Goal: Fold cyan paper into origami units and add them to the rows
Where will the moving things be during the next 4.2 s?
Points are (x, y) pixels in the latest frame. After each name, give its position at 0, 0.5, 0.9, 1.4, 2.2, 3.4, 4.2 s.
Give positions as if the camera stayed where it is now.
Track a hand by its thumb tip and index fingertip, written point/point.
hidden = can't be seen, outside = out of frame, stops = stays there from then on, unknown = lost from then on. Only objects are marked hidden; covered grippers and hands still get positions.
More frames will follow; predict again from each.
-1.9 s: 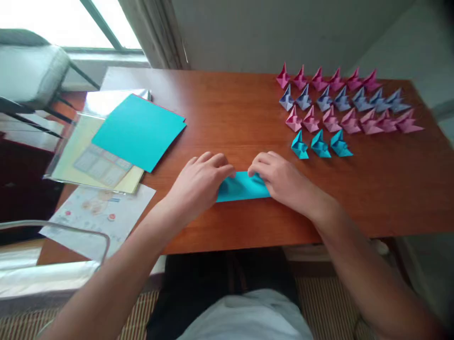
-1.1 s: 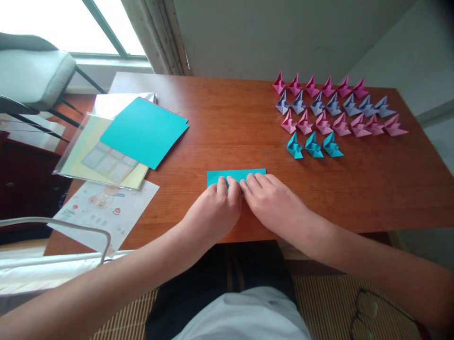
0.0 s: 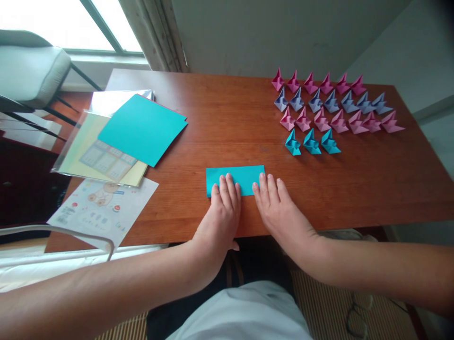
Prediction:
folded cyan paper sheet: (236, 180) (235, 180) (235, 181) (236, 181) (235, 179) (236, 180) (252, 162)
left hand: (231, 244)/(239, 191) (231, 243)/(241, 190) (214, 236)/(233, 194) (218, 238)/(209, 199) (252, 238)/(241, 196) (235, 212)/(234, 191) (243, 167)/(238, 169)
right hand: (267, 209)/(249, 188) (262, 210)/(248, 187) (259, 211)/(247, 189) (255, 209)/(247, 187) (273, 211)/(269, 189) (264, 196)/(257, 196) (249, 152)/(252, 147)

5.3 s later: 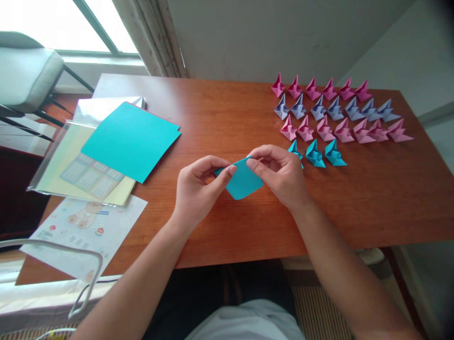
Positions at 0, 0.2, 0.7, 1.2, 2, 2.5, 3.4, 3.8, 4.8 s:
folded cyan paper sheet: (243, 179) (242, 179) (242, 179) (242, 177) (240, 174) (241, 173) (246, 168) (250, 162) (244, 169)
left hand: (240, 169)/(232, 171) (239, 170)/(232, 172) (238, 170)/(232, 171) (238, 168)/(231, 166) (226, 160)/(221, 162) (230, 161)/(224, 166) (239, 169)/(232, 180) (242, 176)/(236, 182) (232, 167)/(225, 165)
right hand: (246, 162)/(247, 161) (247, 161)/(248, 162) (246, 162)/(248, 163) (251, 161)/(251, 162) (252, 158)/(252, 159) (253, 156)/(255, 157) (261, 150)/(264, 151) (264, 147)/(269, 149) (259, 154)/(260, 155)

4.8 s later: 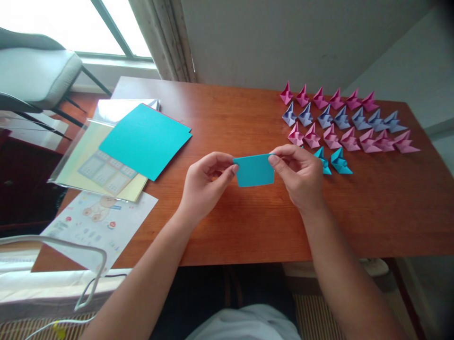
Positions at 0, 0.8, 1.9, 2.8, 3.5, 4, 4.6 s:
left hand: (243, 168)/(236, 167) (233, 167)/(234, 166) (232, 169)/(232, 171) (239, 168)/(230, 169) (237, 162)/(230, 167) (245, 165)/(238, 174) (252, 173)/(247, 181)
right hand: (269, 157)/(270, 159) (266, 161)/(266, 163) (265, 162)/(263, 168) (267, 160)/(267, 163) (263, 162)/(264, 163) (266, 158)/(268, 159) (275, 151)/(278, 152)

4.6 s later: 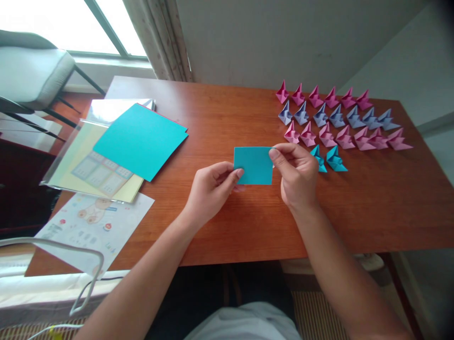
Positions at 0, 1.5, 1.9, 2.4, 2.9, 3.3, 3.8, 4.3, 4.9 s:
folded cyan paper sheet: (253, 165) (244, 173) (244, 177) (241, 175) (237, 176) (245, 168) (242, 189) (241, 198) (240, 199)
left hand: (248, 172)/(243, 181) (234, 160)/(226, 179) (237, 160)/(227, 181) (238, 161)/(230, 180) (230, 158)/(229, 169) (246, 173)/(239, 148) (218, 184)/(216, 165) (225, 203)/(235, 186) (223, 202)/(234, 186)
right hand: (270, 150)/(273, 151) (264, 152)/(257, 166) (260, 156)/(257, 166) (259, 159)/(255, 162) (256, 165)/(254, 163) (256, 162)/(255, 162) (264, 169)/(264, 170) (264, 187)/(262, 173) (264, 189)/(263, 180)

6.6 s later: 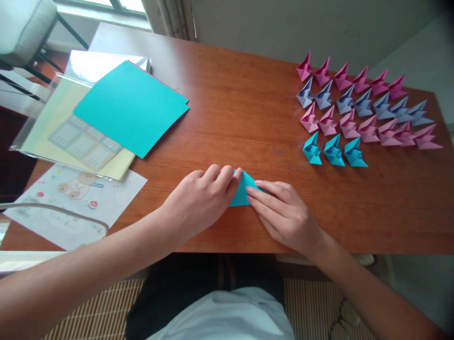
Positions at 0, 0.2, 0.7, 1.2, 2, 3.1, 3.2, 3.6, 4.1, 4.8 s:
folded cyan paper sheet: (241, 190) (241, 190) (241, 187) (242, 188) (244, 189) (240, 187) (233, 183) (231, 200) (246, 210) (245, 193)
left hand: (225, 188)/(238, 176) (226, 187)/(239, 174) (229, 200)/(244, 187) (234, 206)/(245, 191) (235, 227)/(246, 191) (231, 196)/(234, 192) (238, 192)/(238, 190) (231, 194)/(234, 193) (235, 202)/(236, 197) (232, 197)/(238, 180)
right hand: (259, 209)/(242, 205) (259, 208)/(244, 204) (258, 207)/(245, 202) (261, 205)/(250, 200) (252, 174)/(264, 176) (271, 199)/(272, 207) (262, 211)/(260, 220) (211, 252)/(216, 242) (272, 189)/(272, 176) (272, 180)/(271, 171)

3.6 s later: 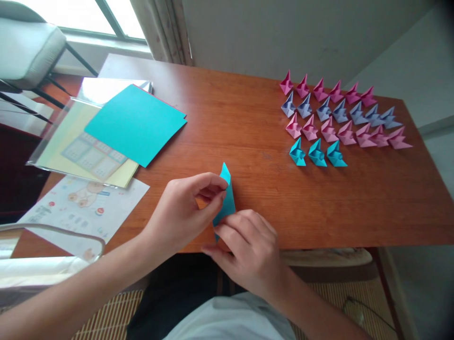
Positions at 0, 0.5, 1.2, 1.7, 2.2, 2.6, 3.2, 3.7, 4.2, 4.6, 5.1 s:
folded cyan paper sheet: (226, 199) (239, 208) (239, 195) stops
left hand: (225, 194)/(228, 193) (228, 201)/(229, 197) (228, 199)/(232, 183) (227, 196)/(234, 182) (226, 196)/(233, 181) (226, 196)/(233, 183) (227, 197)/(234, 182) (227, 198)/(234, 187) (235, 209)/(241, 201) (234, 209)/(244, 195) (235, 209)/(243, 196)
right hand: (209, 247)/(213, 238) (262, 189)/(262, 178) (263, 182)/(262, 174) (263, 182)/(260, 181) (261, 207)/(250, 202) (256, 209)/(248, 206) (258, 209)/(248, 206) stops

